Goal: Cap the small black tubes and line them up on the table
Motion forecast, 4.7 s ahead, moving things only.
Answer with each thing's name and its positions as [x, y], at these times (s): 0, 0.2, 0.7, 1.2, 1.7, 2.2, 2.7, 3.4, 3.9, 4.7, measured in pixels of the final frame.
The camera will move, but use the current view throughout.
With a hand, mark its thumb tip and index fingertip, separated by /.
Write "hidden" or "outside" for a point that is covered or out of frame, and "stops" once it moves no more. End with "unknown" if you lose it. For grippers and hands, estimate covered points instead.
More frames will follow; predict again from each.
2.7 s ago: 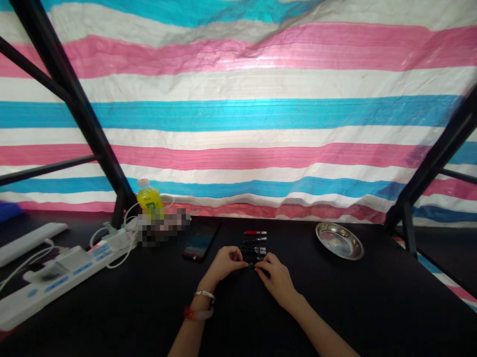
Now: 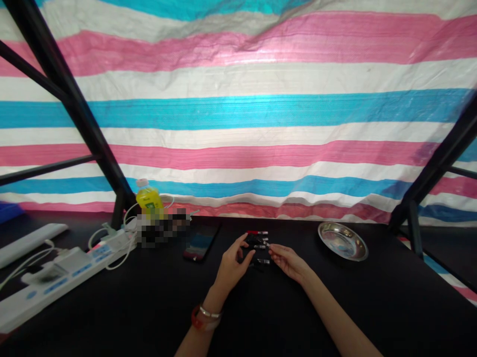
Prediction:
left hand: [251, 251]/[247, 234] [251, 252]/[248, 234] [250, 249]/[249, 237] [254, 254]/[252, 243] [252, 251]/[253, 244] [249, 249]/[252, 242] [247, 250]/[249, 242] [246, 252]/[250, 247] [248, 250]/[251, 246] [262, 261]/[266, 257]
right hand: [271, 248]/[270, 246] [270, 248]/[269, 247] [270, 249]/[269, 247] [271, 246]/[270, 244] [272, 244]/[272, 242] [270, 245]/[268, 245] [268, 246]/[266, 247] [267, 248]/[266, 248] [270, 243]/[268, 243] [266, 258]/[258, 253]

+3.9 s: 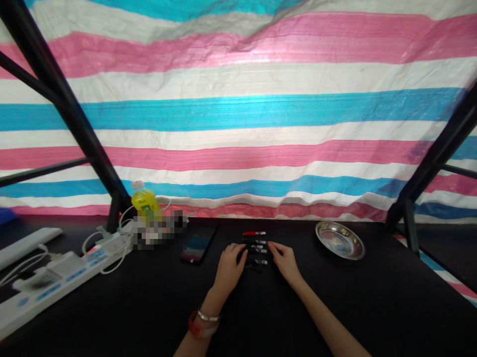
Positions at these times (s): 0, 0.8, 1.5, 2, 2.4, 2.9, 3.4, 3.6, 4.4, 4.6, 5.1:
left hand: [246, 251]/[248, 247] [259, 262]/[264, 258] [255, 258]/[259, 257] [248, 251]/[250, 249] [245, 250]/[247, 248] [247, 252]/[250, 250] [242, 250]/[246, 247] [236, 248]/[240, 243] [243, 250]/[247, 245] [246, 250]/[250, 245] [239, 246]/[244, 243]
right hand: [268, 244]/[265, 243] [264, 259]/[255, 254] [261, 257]/[257, 256] [267, 251]/[260, 246] [267, 250]/[264, 244] [262, 252]/[258, 251] [263, 251]/[259, 253] [268, 247]/[264, 247] stops

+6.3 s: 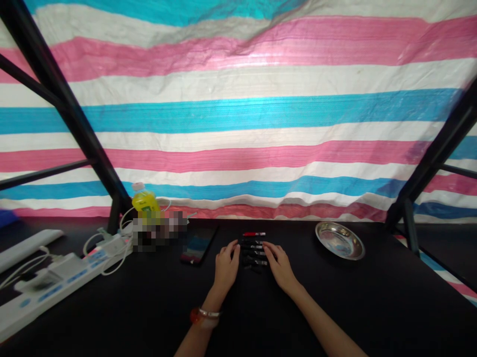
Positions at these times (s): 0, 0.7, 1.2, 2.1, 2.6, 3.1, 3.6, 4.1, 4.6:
left hand: [237, 246]/[239, 241] [250, 252]/[253, 243] [249, 252]/[252, 242] [248, 254]/[251, 249] [242, 250]/[244, 247] [239, 246]/[240, 245] [233, 241]/[232, 244] [235, 245]/[235, 245] [236, 249]/[237, 243]
right hand: [266, 248]/[262, 243] [274, 242]/[275, 238] [272, 243]/[271, 242] [267, 243]/[266, 247] [264, 246]/[264, 250] [266, 245]/[265, 247] stops

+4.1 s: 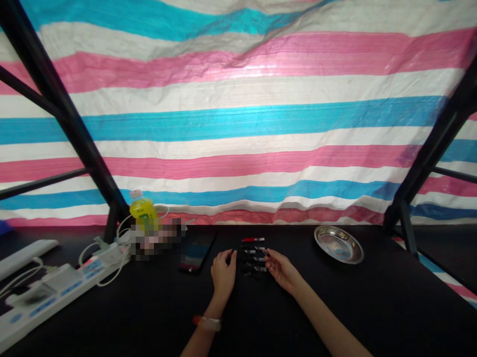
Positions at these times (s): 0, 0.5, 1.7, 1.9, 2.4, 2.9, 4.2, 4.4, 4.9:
left hand: [234, 252]/[234, 251] [235, 255]/[236, 249] [254, 261]/[255, 259] [254, 263]/[256, 259] [254, 262]/[257, 260] [240, 252]/[241, 252] [242, 257]/[244, 254] stops

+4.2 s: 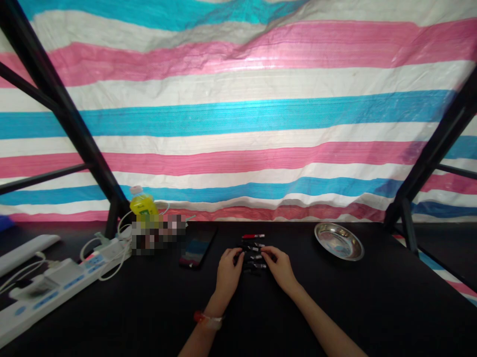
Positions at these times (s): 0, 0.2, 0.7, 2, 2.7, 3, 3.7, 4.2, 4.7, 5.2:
small black tube with silver end: [254, 245] [254, 245] [254, 245] [254, 245] [254, 245] [254, 245] [254, 244] [263, 230] [265, 233] [257, 240]
left hand: [242, 253]/[244, 250] [242, 253]/[245, 251] [244, 254]/[247, 251] [243, 252]/[245, 247] [242, 253]/[246, 250] [240, 247]/[242, 242] [237, 242]/[239, 239] [235, 242]/[238, 241] [239, 243]/[240, 241] [246, 248]/[245, 237]
right hand: [263, 253]/[260, 252] [264, 252]/[260, 251] [265, 251]/[262, 249] [265, 253]/[260, 252] [266, 253]/[261, 252] [268, 249]/[264, 247] [263, 246]/[262, 244] [273, 235]/[273, 237] [271, 236]/[272, 238] [267, 239]/[265, 241]

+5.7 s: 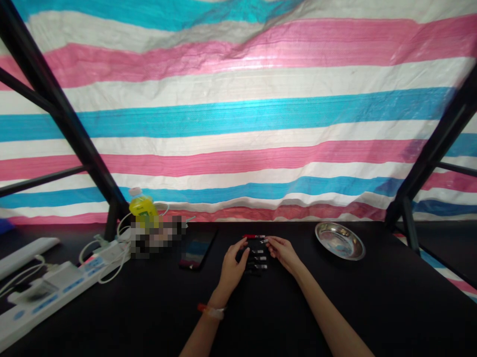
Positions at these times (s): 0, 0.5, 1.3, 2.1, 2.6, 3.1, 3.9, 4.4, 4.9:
left hand: [247, 249]/[247, 238] [248, 250]/[247, 240] [243, 247]/[248, 246] [243, 249]/[248, 245] [248, 251]/[252, 243] [253, 255]/[257, 249] [246, 249]/[249, 246] [241, 248]/[244, 245] [241, 247]/[245, 246]
right hand: [267, 238]/[266, 240] [264, 240]/[262, 241] [263, 241]/[261, 242] [267, 240]/[262, 240] [259, 248]/[250, 242] [256, 251]/[248, 244] [267, 240]/[265, 242] [272, 239]/[270, 233] [266, 241]/[266, 240]

